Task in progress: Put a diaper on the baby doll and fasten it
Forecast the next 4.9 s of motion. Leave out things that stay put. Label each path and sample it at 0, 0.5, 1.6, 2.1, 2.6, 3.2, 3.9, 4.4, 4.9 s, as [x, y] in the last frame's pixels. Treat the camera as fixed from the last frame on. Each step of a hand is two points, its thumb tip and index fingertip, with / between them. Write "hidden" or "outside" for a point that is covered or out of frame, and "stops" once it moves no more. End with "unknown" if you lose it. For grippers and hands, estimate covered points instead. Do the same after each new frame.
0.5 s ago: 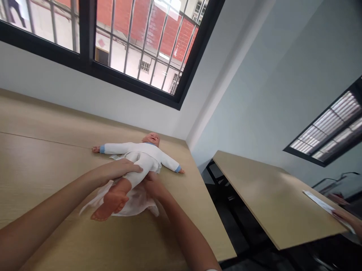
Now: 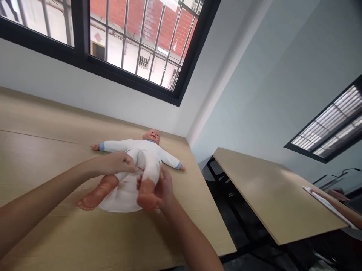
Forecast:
white disposable diaper: [126, 191] [128, 187] [136, 171] [135, 171] [138, 173] [135, 176] stops
left hand: [136, 167]/[126, 170] [107, 174]/[124, 172] [128, 165]/[134, 164] unknown
right hand: [161, 163]/[143, 169] [157, 183]/[157, 178] [147, 179]/[144, 178] [149, 164]/[153, 169] [148, 163]/[153, 168] [149, 173]/[155, 168] unknown

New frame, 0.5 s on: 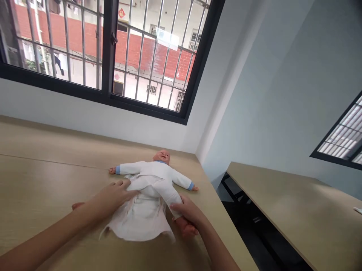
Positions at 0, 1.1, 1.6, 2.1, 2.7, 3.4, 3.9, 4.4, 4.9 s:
white disposable diaper: [141, 212] [149, 194] [148, 194] [150, 196] [148, 199] stops
left hand: [123, 198]/[137, 196] [142, 188]/[147, 186] unknown
right hand: [170, 207]/[170, 201] [159, 203]/[157, 201] [161, 186]/[165, 191] [160, 185]/[165, 189] [161, 195]/[167, 189] unknown

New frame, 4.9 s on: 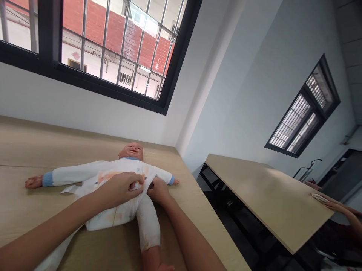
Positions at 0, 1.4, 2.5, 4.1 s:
left hand: [141, 188]/[141, 188] [141, 187]/[145, 184] [141, 186]/[143, 186] [146, 190]/[149, 197]

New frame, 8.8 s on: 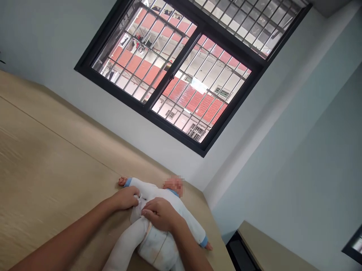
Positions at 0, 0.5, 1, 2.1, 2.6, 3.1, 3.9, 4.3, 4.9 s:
white disposable diaper: [156, 239] [156, 239] [157, 242] [161, 241] [162, 240] [163, 240] [163, 240] [160, 240] [162, 237]
left hand: [135, 204]/[136, 201] [134, 200]/[135, 196] [153, 202]/[153, 197] [163, 210]/[165, 202] [164, 217]/[168, 208] [169, 212]/[161, 205] [169, 205]/[159, 202] [168, 213]/[158, 202] [165, 203]/[159, 201]

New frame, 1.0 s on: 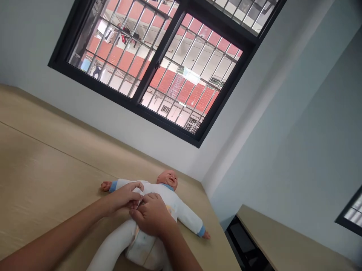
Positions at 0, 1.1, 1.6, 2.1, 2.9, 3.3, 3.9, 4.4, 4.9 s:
white disposable diaper: [147, 238] [152, 236] stops
left hand: [141, 198]/[142, 193] [152, 205]/[155, 196] [153, 212]/[158, 202] [162, 206]/[152, 201] [161, 199]/[150, 197] [160, 207]/[150, 198] [156, 198]/[149, 196] [164, 207]/[153, 210] [161, 207]/[153, 211]
right hand: [131, 212]/[134, 217] [143, 220]/[145, 208] [146, 223]/[153, 201] [162, 206]/[160, 196] [174, 211]/[179, 223] [168, 218]/[180, 224] [179, 212]/[183, 225] [170, 211]/[177, 221] [167, 217]/[175, 220]

